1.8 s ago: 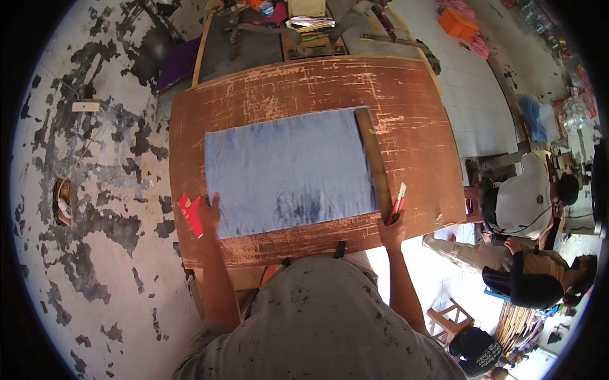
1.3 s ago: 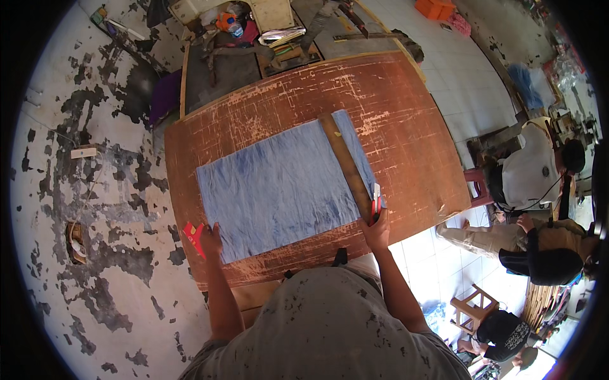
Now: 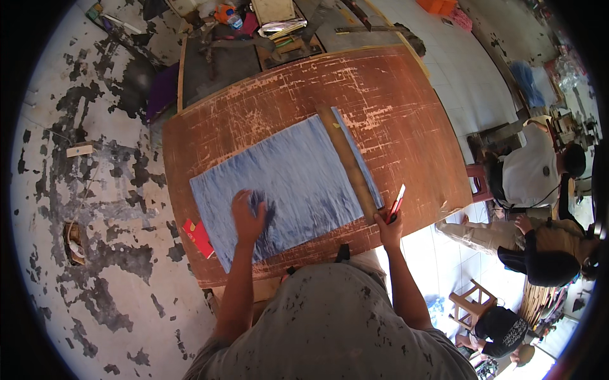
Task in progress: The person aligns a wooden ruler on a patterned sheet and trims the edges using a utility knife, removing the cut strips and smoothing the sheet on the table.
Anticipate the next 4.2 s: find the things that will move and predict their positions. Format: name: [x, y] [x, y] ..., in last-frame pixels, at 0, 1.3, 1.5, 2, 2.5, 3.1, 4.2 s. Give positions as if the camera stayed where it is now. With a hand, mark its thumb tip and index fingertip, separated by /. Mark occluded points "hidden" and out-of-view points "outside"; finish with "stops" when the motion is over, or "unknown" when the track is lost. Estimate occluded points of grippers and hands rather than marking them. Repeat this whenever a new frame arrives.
red utility knife: [397, 202] [391, 205] [392, 204] [393, 204] [393, 202] [392, 201] [387, 172]
left hand: [263, 204]/[248, 190] [346, 178]/[331, 133] unknown
right hand: [376, 215]/[385, 212] [375, 219]/[381, 214] [375, 218]/[381, 214] [376, 218]/[382, 212] [376, 216]/[382, 212] [376, 215]/[382, 212] [385, 182]/[382, 178]

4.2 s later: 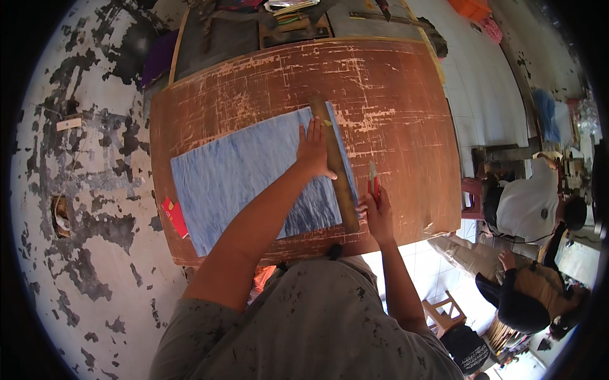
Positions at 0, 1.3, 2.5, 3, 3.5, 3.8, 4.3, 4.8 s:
red utility knife: [374, 182] [377, 215] [376, 215] [376, 214] [348, 144] [332, 108] [333, 111] [348, 163]
right hand: [370, 193]/[368, 187] [360, 223]/[367, 224] [357, 223]/[365, 225] [357, 222]/[365, 225] [347, 151]/[350, 151] [331, 116]/[340, 117] [328, 124]/[339, 121] [346, 174]/[353, 173]

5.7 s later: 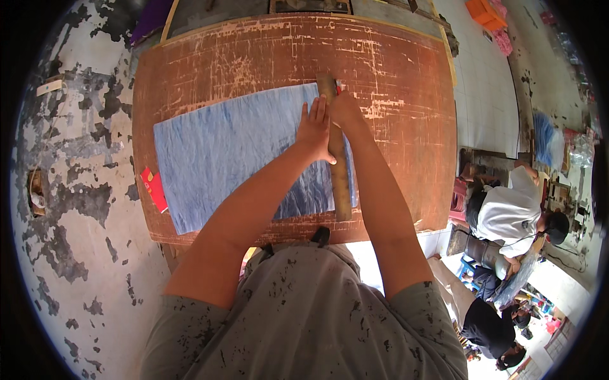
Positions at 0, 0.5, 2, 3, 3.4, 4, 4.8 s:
red utility knife: [339, 90] [345, 136] [361, 202] [358, 200] [359, 199] [366, 179] [342, 98]
right hand: [329, 99]/[340, 99] [335, 149]/[348, 145] [344, 209]/[356, 206] [342, 209]/[352, 201] [342, 208]/[353, 201] [361, 189]/[363, 186] [335, 113]/[345, 111]

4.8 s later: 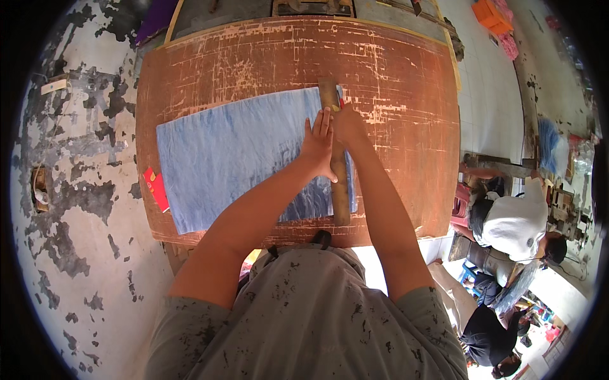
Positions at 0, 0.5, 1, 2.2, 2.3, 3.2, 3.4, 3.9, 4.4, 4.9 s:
red utility knife: [342, 103] [349, 185] [351, 224] [341, 95] [341, 104] [352, 217] [352, 225] [353, 123] [342, 93] [348, 171]
right hand: [335, 117]/[345, 116] [346, 194]/[352, 196] [350, 235]/[353, 235] [335, 106]/[344, 105] [334, 116]/[344, 116] [351, 228]/[354, 228] [351, 235]/[354, 236] [352, 129]/[357, 132] [335, 104]/[342, 106] [343, 182]/[354, 182]

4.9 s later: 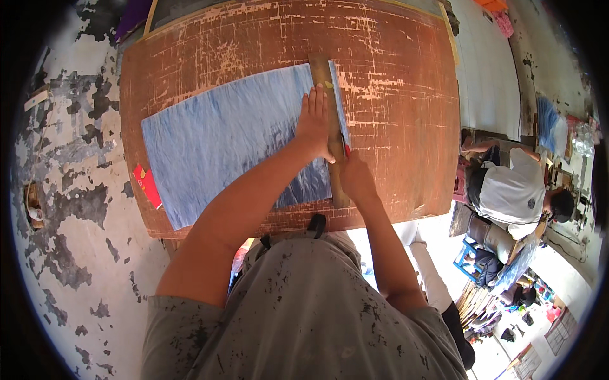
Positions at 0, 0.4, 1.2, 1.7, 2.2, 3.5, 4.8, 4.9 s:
red utility knife: [346, 150] [353, 203] [338, 71] [340, 91] [351, 184] [338, 66] [358, 213] [359, 211]
right hand: [342, 162]/[353, 161] [352, 211]/[356, 213] [331, 80]/[339, 82] [332, 102]/[345, 100] [350, 193]/[355, 194] [336, 71]/[341, 78] [358, 219]/[362, 223] [360, 213]/[365, 217]

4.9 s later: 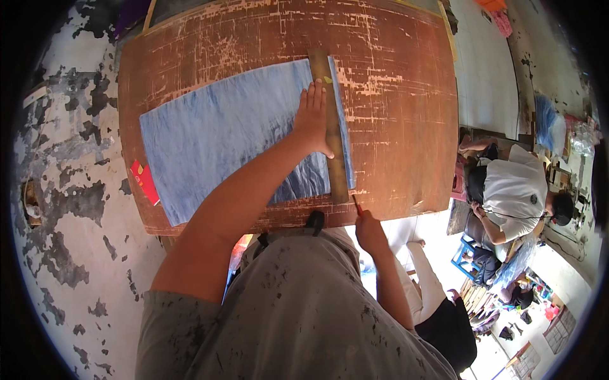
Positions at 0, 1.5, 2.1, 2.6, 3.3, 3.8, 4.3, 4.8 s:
red utility knife: [358, 207] [352, 192] [365, 172] [333, 64] [351, 171] [355, 212] [341, 65] [341, 109]
right hand: [358, 209]/[363, 213] [351, 203]/[356, 203] [362, 176]/[366, 177] [330, 71]/[337, 76] [347, 179]/[354, 181] [357, 220]/[361, 222] [333, 74]/[339, 79] [334, 124]/[341, 118]

